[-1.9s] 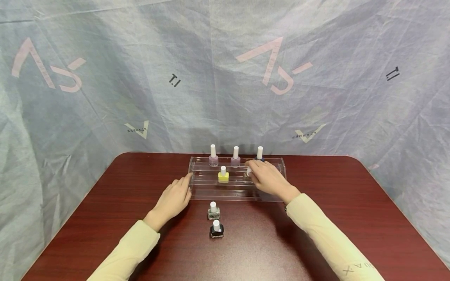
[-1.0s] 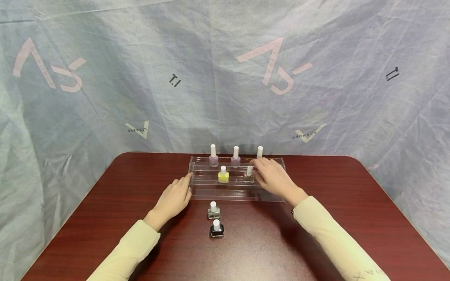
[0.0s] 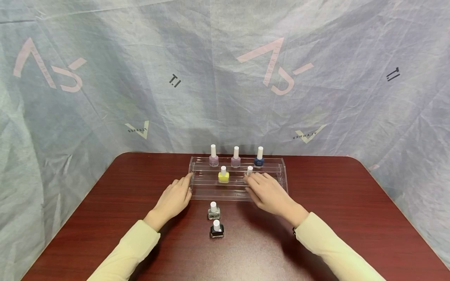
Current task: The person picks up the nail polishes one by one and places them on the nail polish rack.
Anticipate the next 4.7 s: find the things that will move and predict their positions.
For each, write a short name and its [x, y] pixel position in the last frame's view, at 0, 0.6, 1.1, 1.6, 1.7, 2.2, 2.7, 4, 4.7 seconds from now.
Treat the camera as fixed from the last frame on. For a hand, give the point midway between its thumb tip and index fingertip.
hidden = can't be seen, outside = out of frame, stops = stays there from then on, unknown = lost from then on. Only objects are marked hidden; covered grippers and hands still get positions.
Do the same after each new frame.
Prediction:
gray-green nail polish bottle with white cap: [214, 212] [214, 212] [214, 212] [214, 212] [214, 212] [214, 212] [213, 212] [213, 208] [216, 194]
right hand: [246, 185] [238, 198] [230, 206] [221, 208] [220, 207] [213, 206] [210, 208] [212, 203] [216, 191]

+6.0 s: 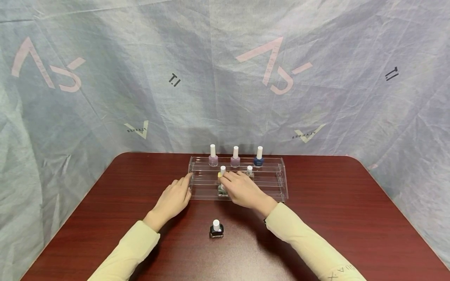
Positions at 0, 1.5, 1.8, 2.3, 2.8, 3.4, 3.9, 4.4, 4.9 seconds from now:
right hand: [223, 185] [221, 184] [222, 182] [224, 185] [225, 196] [222, 210] [217, 219] [213, 227] [214, 228]

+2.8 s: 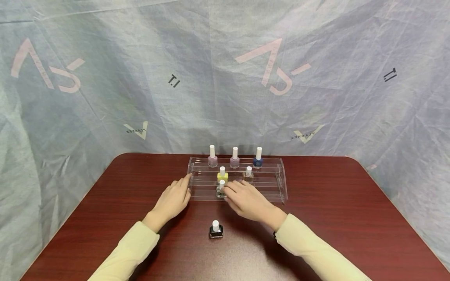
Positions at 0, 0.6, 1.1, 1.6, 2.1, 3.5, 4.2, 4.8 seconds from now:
black nail polish bottle with white cap: [216, 230] [216, 230] [216, 230] [216, 230] [215, 231] [220, 223] [231, 210] [239, 199]
right hand: [224, 196] [221, 211] [217, 220] [212, 227] [214, 228] [222, 220] [231, 208] [239, 195]

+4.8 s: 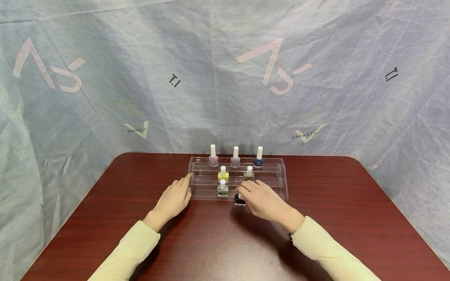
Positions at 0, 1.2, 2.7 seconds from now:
black nail polish bottle with white cap: [240, 198] [247, 188] hidden
right hand: [240, 195] [247, 184] unknown

